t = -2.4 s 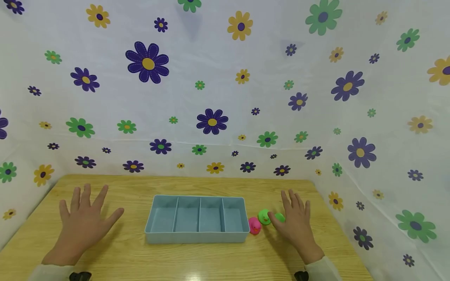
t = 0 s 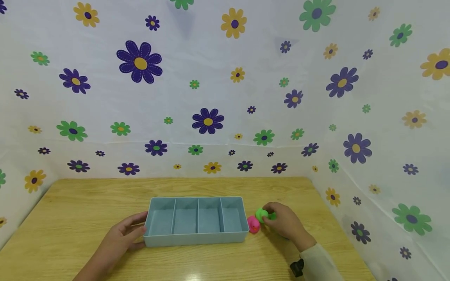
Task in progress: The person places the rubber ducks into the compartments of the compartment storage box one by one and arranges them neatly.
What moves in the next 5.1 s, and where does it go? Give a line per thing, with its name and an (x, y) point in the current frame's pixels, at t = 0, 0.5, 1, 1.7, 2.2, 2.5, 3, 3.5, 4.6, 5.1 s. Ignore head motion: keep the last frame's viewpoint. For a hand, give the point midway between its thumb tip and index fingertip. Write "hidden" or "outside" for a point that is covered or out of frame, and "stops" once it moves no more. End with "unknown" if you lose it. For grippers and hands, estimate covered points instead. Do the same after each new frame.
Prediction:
green rubber duck: (262, 215) (261, 215) (262, 214) (241, 195) (184, 199) (163, 209) (160, 218) stops
right hand: (263, 212) (262, 213) (264, 210) (243, 196) (189, 199) (167, 207) (161, 215) (162, 217) (184, 204) (248, 195)

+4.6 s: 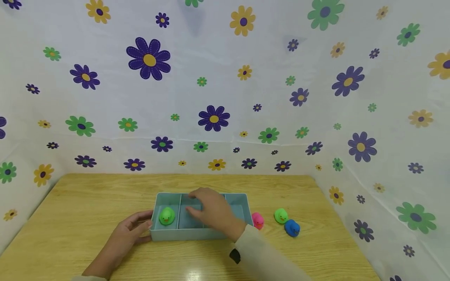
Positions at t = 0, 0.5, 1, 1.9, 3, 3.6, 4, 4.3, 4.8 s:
pink rubber duck: (258, 221) (258, 221) (258, 221) (258, 221) (258, 206) (243, 194) (224, 199) (208, 200) (195, 207)
right hand: (190, 201) (253, 192) (259, 209) (258, 218) (260, 205) (245, 194) (226, 198) (212, 200) (197, 205)

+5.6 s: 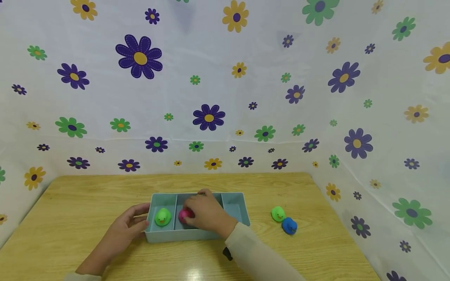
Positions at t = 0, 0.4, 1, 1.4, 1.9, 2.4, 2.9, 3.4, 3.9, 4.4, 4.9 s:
green rubber duck: (278, 214) (278, 214) (278, 214) (278, 214) (279, 214) (279, 217) (279, 215) (276, 213) (266, 203) (235, 202) (214, 211)
right hand: (187, 213) (188, 212) (207, 203) (264, 197) (276, 207) (277, 213) (277, 212) (276, 209) (266, 200) (237, 201) (216, 208)

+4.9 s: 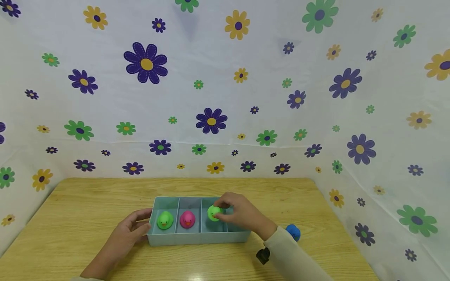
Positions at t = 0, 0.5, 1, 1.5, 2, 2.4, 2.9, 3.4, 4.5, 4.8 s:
blue rubber duck: (293, 233) (293, 233) (293, 233) (293, 233) (293, 233) (293, 233) (292, 232) (291, 232) (268, 212) (254, 207)
right hand: (216, 210) (212, 212) (210, 214) (213, 213) (257, 210) (289, 215) (293, 226) (292, 227) (268, 209) (255, 205)

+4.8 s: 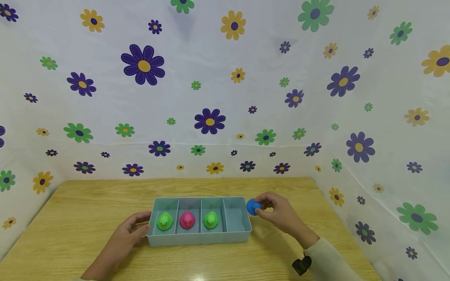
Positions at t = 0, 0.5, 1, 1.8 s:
blue rubber duck: (254, 207) (236, 207) (231, 210) (232, 211)
right hand: (255, 205) (238, 205) (233, 208) (233, 209)

